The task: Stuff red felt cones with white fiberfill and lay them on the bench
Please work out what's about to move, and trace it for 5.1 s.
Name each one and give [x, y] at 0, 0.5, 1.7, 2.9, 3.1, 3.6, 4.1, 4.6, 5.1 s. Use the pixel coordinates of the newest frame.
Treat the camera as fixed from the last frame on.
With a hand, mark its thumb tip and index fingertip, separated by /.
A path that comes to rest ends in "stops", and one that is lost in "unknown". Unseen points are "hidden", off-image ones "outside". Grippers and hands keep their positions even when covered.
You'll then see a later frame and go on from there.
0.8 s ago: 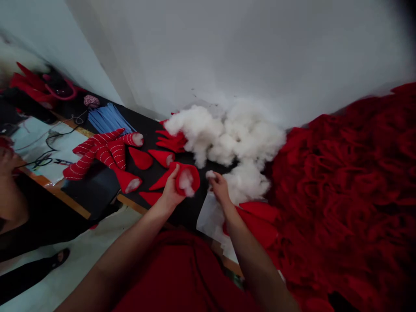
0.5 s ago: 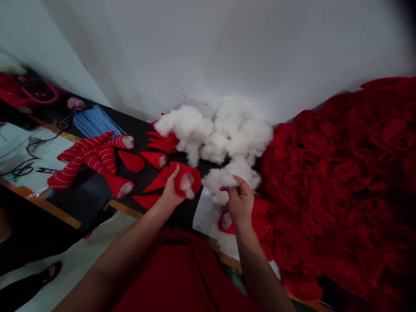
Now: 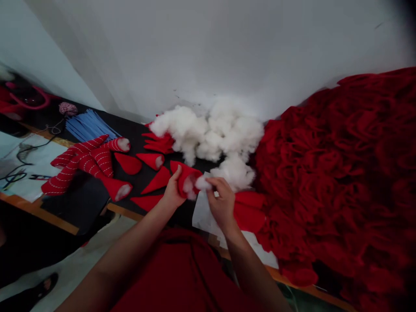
red felt cone: [187, 179] [190, 179] [188, 177] [198, 177] [200, 180] [199, 182] [199, 180] [200, 180] [205, 179]
left hand: [183, 166]/[192, 172] [187, 171]/[192, 169] [194, 176]/[190, 181] [194, 187]/[192, 179] [195, 188]/[194, 178] [197, 185]/[198, 176] [189, 184]/[192, 174] [195, 186]/[193, 174] [190, 186]/[188, 173]
right hand: [210, 186]/[206, 180] [190, 196]/[181, 180] [192, 192]/[191, 194] [200, 188]/[204, 181] [202, 186]/[208, 181] [206, 193]/[207, 183] [207, 187]/[207, 175] [210, 187]/[207, 176] [213, 187]/[213, 172]

